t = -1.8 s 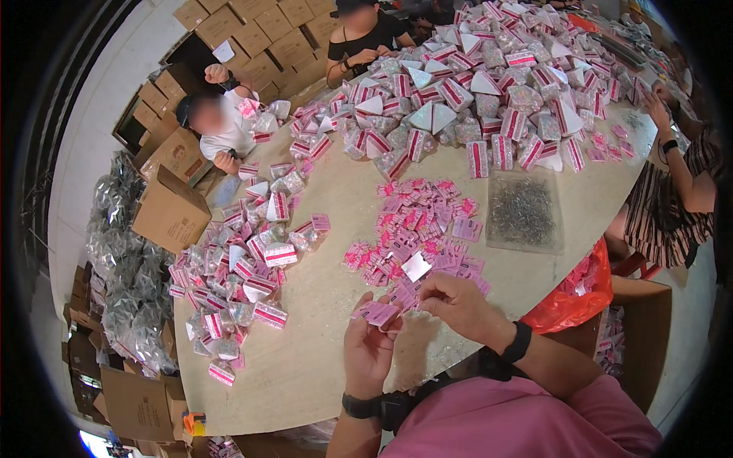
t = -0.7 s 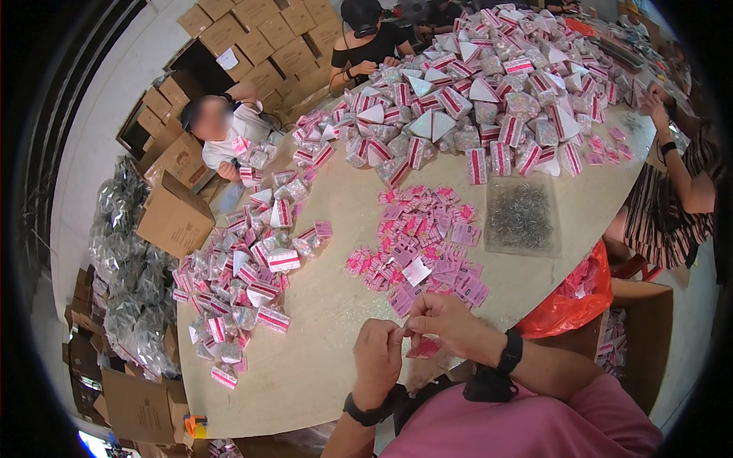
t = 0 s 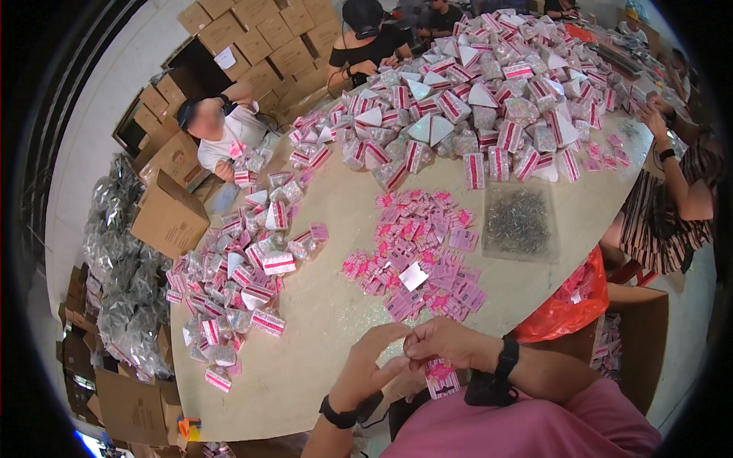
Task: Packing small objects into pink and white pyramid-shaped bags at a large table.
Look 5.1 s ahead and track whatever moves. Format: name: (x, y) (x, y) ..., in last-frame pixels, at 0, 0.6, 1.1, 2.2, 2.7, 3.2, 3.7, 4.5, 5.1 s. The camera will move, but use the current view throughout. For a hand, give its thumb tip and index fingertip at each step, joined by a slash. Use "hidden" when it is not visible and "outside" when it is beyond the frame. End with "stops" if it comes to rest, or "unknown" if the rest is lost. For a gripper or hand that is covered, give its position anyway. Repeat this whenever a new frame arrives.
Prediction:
pyramid bag with pink and white label: (391, 175) (391, 175) (391, 175) (385, 173) (369, 275) (373, 314) stops
small pink tag: (441, 378) (449, 375) hidden (487, 345) (477, 337) hidden hidden hidden hidden
left hand: (405, 359)/(404, 333) (402, 350)/(397, 353) (408, 324)/(409, 337) (387, 184)/(371, 166) (362, 294)/(351, 274) (387, 336)/(352, 315) (394, 337)/(353, 316) stops
right hand: (407, 350)/(407, 355) (409, 354)/(406, 350) (425, 337)/(426, 332) (469, 315)/(462, 319) (453, 309)/(445, 310) (412, 331)/(401, 321) (413, 333)/(407, 325) stops

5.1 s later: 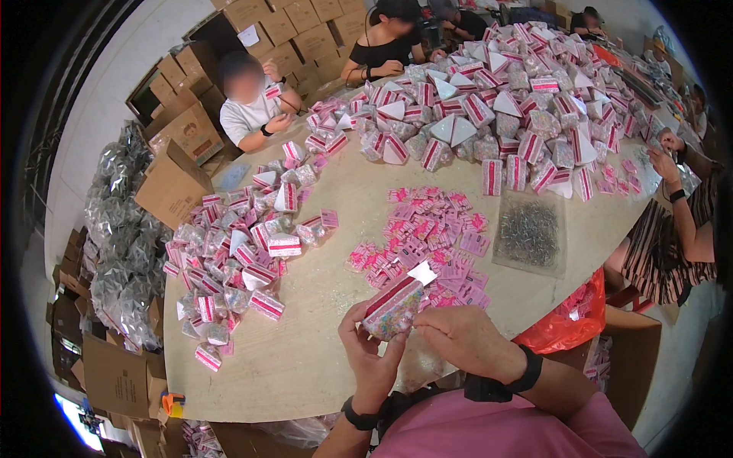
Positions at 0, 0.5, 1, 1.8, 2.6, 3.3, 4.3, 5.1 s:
pyramid bag with pink and white label: (392, 309) (392, 309) (389, 309) (389, 311) (428, 290) (397, 327) (331, 214) (331, 214)
small pink tag: hidden hidden hidden hidden hidden (447, 357) (347, 221) (347, 221)
left hand: (405, 334)/(365, 307) (404, 334)/(365, 308) (403, 338)/(362, 310) (405, 335)/(366, 311) (411, 333)/(387, 307) (374, 360)/(337, 342) (409, 343)/(395, 312) (451, 367)/(439, 332)
right hand: (425, 328)/(419, 322) (425, 329)/(418, 322) (427, 328)/(420, 325) (424, 325)/(418, 324) (442, 318)/(437, 321) (386, 348)/(389, 341) (457, 314)/(456, 308) (456, 293)/(458, 259)

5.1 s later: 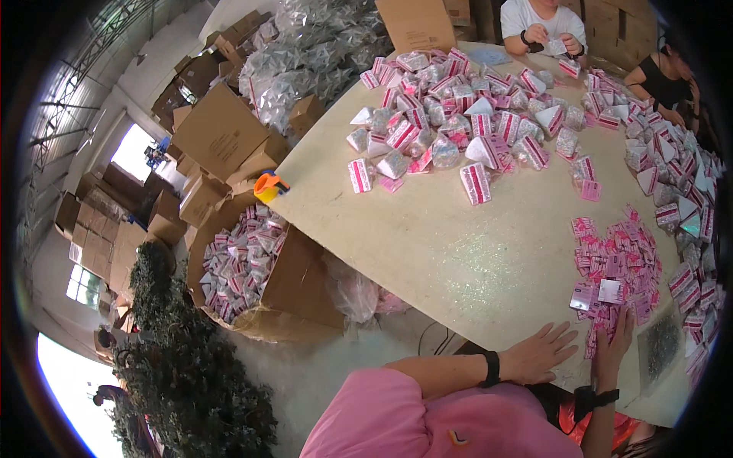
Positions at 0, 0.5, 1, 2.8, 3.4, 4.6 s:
right hand: (602, 329)/(625, 307) (586, 322)/(607, 298) (600, 342)/(617, 324) (602, 364)/(607, 354) (601, 364)/(606, 354) (610, 375)/(612, 372)

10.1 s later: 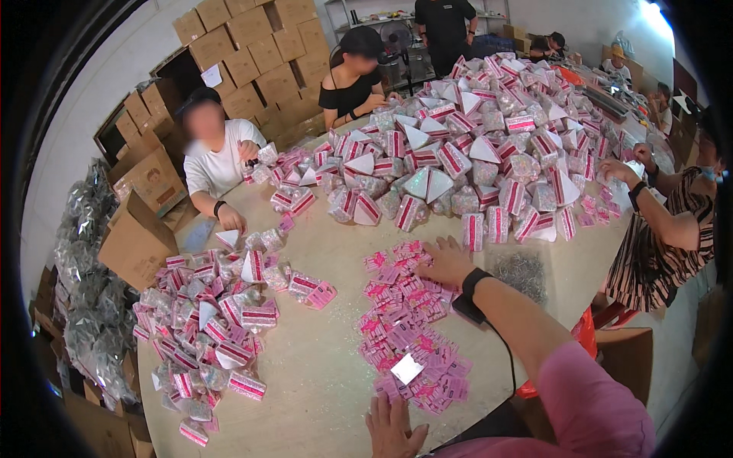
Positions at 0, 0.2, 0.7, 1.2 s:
right hand: (418, 274)/(426, 244) (423, 305)/(428, 274) (375, 286)/(373, 258) (398, 316)/(396, 293)

